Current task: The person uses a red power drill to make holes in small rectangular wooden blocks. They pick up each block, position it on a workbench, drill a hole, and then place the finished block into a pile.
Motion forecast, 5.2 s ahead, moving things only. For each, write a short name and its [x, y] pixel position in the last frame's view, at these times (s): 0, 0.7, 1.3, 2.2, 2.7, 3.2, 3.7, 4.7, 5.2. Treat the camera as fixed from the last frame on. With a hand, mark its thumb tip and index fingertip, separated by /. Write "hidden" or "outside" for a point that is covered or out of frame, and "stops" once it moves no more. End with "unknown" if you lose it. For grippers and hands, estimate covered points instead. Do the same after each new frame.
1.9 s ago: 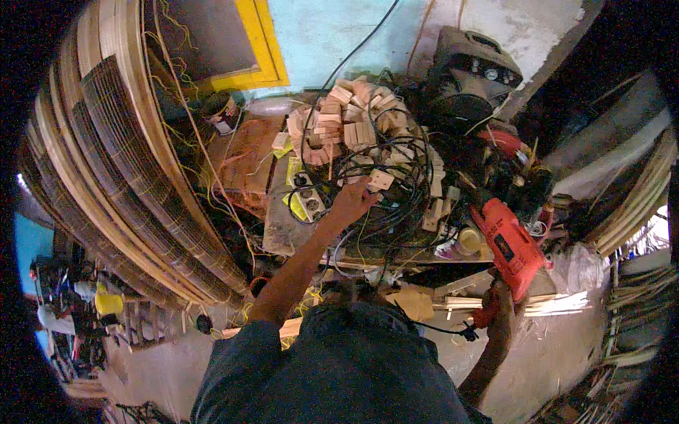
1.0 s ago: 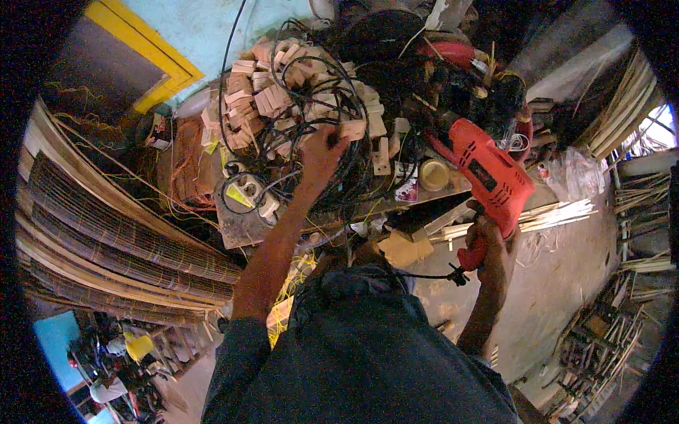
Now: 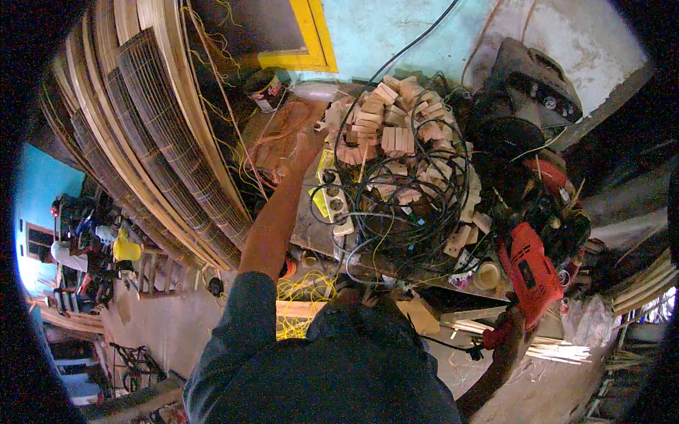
red power drill: [530, 271] [527, 282] [514, 281] [471, 223] [374, 207] [320, 214] [322, 244] [392, 298] [375, 297]
small wooden block: [320, 131] [320, 131] [337, 155] [266, 231] [291, 226] [280, 234] [309, 240] [336, 244] [310, 257]
left hand: [328, 131]/[320, 126] [336, 120]/[330, 109] [337, 158]/[329, 150] [264, 241]/[264, 236] [296, 232]/[285, 233] [306, 230]/[292, 224] [337, 308]/[338, 308] [346, 243]/[340, 241] [313, 259]/[307, 258]
right hand: [517, 309]/[524, 301] [515, 317]/[526, 315] [497, 316]/[509, 310] [473, 269]/[487, 255] [397, 257]/[398, 231] [339, 249]/[337, 231] [339, 270]/[338, 257] [383, 314]/[393, 307] [373, 310]/[380, 300]

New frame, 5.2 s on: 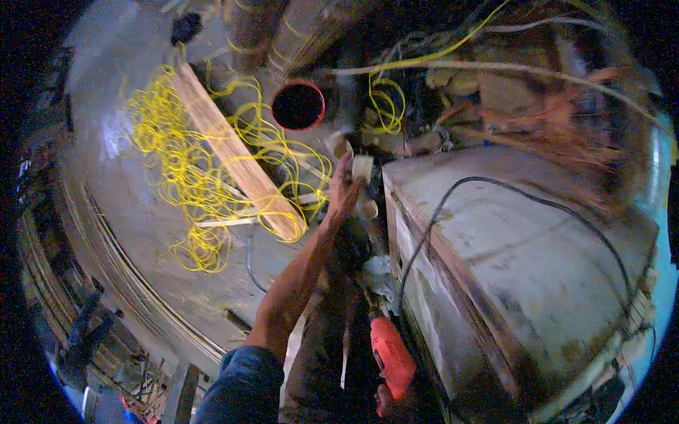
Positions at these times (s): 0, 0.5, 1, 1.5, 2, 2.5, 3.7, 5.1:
red power drill: [392, 357] outside outside outside outside outside outside hidden
small wooden block: [362, 167] [295, 324] [555, 321] [553, 329] [558, 337] [558, 329] [555, 315] [565, 330]
left hand: [363, 175]/[353, 156] [333, 358]/[305, 296] [541, 334]/[560, 304] [546, 355]/[546, 303] [552, 360]/[551, 308] [517, 385]/[555, 364] [512, 367]/[551, 342] [525, 384]/[565, 355]
right hand: [377, 377]/[390, 363] outside outside outside outside outside unknown

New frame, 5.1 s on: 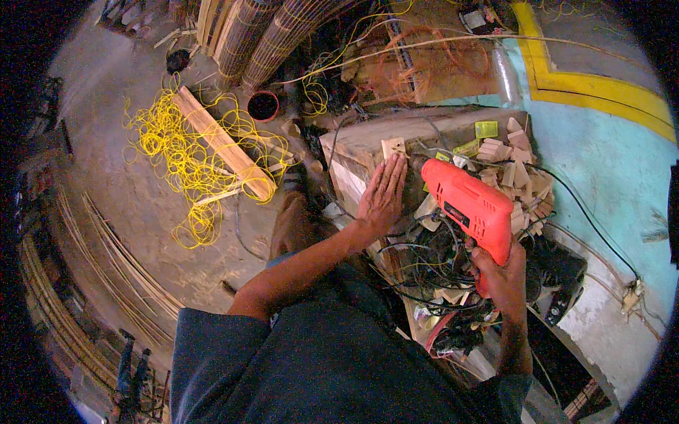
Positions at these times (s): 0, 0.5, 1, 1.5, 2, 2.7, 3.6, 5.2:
red power drill: [470, 207] [468, 199] [467, 190] [456, 177] [445, 175] [445, 179] [484, 245] [460, 209]
left hand: [400, 197]/[404, 164] [400, 197]/[405, 164] [398, 199]/[405, 168] [401, 201]/[408, 171] [400, 204]/[408, 176] [400, 201]/[408, 171] [385, 149]/[392, 123] [384, 164]/[373, 168]
right hand: [477, 251]/[478, 237] [475, 243]/[478, 231] [481, 228]/[484, 210] [474, 214]/[473, 191] [465, 217]/[466, 204] [461, 223]/[462, 219] [469, 290]/[475, 274] [461, 251]/[462, 244]

